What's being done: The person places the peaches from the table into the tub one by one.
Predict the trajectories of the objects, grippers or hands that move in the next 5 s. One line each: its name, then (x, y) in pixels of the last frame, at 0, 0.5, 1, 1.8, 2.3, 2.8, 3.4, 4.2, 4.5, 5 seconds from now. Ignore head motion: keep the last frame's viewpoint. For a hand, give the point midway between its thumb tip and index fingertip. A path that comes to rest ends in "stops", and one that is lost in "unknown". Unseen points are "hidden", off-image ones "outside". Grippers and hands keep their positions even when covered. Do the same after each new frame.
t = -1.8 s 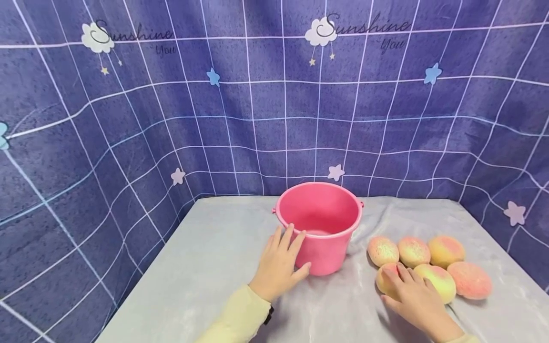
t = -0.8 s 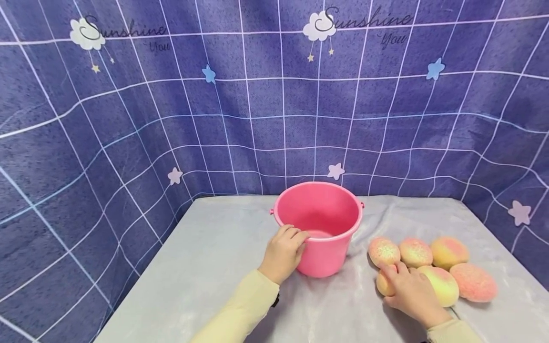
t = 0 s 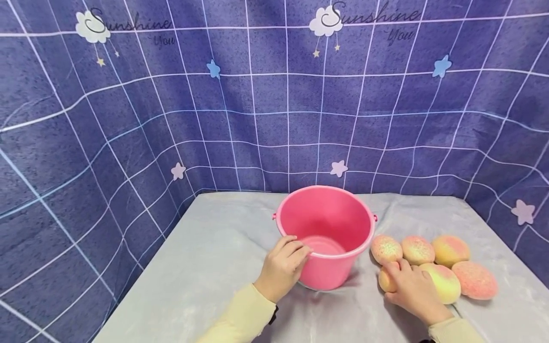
yellow-pink peach: (395, 278) (395, 278) (395, 277) (396, 278) (395, 279) (401, 262) (411, 243) (409, 236) stops
left hand: (305, 250) (308, 252) (309, 251) (312, 251) (311, 253) (313, 254) (314, 253) (318, 255) stops
right hand: (377, 280) (378, 279) (380, 281) (381, 280) (384, 284) (389, 264) (398, 244) (396, 237) stops

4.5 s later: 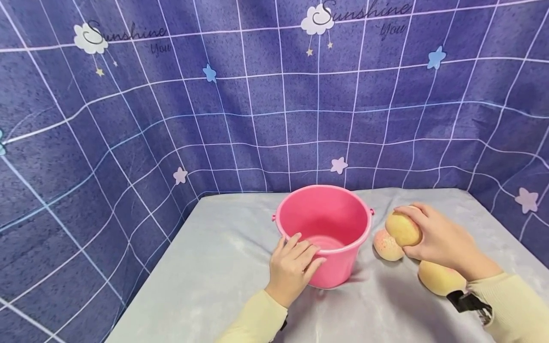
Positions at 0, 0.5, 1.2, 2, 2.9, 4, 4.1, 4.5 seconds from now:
yellow-pink peach: (405, 228) (406, 225) (404, 233) (401, 226) (394, 231) (381, 224) stops
right hand: (394, 229) (393, 228) (393, 233) (391, 228) (386, 234) (374, 228) stops

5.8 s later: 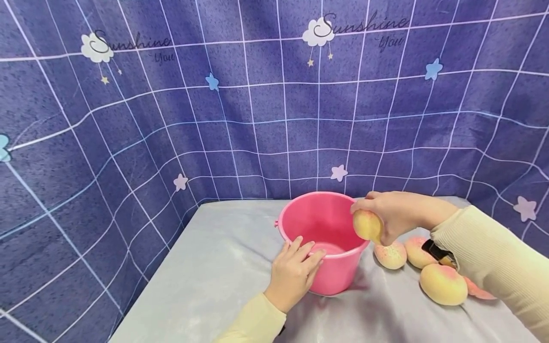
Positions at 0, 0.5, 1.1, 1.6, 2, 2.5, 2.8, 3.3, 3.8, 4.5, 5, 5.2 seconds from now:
yellow-pink peach: (369, 226) (351, 226) (343, 224) (334, 222) (329, 222) (326, 220) (323, 219) (323, 219) (325, 220) (332, 253) stops
right hand: (362, 228) (347, 228) (336, 227) (328, 225) (323, 224) (320, 223) stops

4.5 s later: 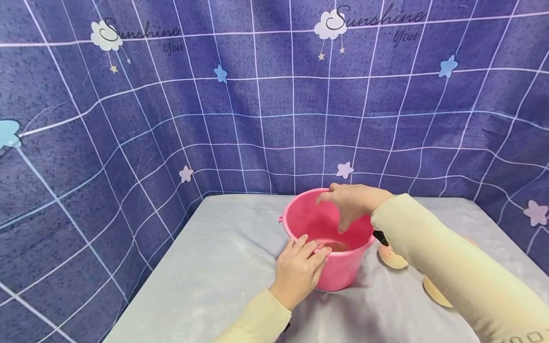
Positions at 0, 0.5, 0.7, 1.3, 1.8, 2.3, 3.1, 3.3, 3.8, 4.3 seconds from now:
right hand: (324, 219) (324, 221) (325, 220) (339, 222) (361, 215) (399, 228) (429, 280) (431, 281) (431, 285) (427, 286)

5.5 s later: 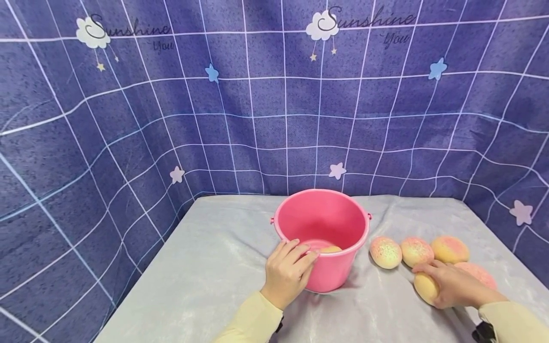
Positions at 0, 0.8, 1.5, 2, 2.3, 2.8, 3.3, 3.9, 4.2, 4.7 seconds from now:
large yellow-pink peach: (434, 287) (430, 281) (430, 276) (429, 278) (431, 279) (431, 275) (432, 273) (427, 267) (427, 266) (424, 262)
right hand: (420, 289) (415, 282) (419, 279) (420, 280) (420, 280) (420, 277) (421, 274) (416, 269) (415, 266) (412, 261)

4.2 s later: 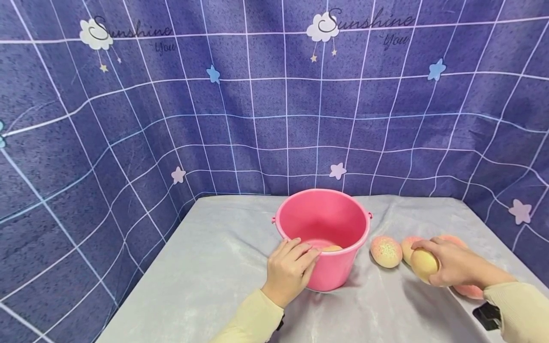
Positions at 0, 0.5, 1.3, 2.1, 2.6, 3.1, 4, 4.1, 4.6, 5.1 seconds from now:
large yellow-pink peach: (427, 264) (424, 260) (418, 252) (418, 244) (410, 238) (408, 234) (395, 233) (393, 232) (388, 230) (385, 226)
right hand: (415, 265) (412, 260) (407, 251) (408, 245) (399, 239) (397, 237) (385, 235) (383, 234) (376, 231) (374, 229)

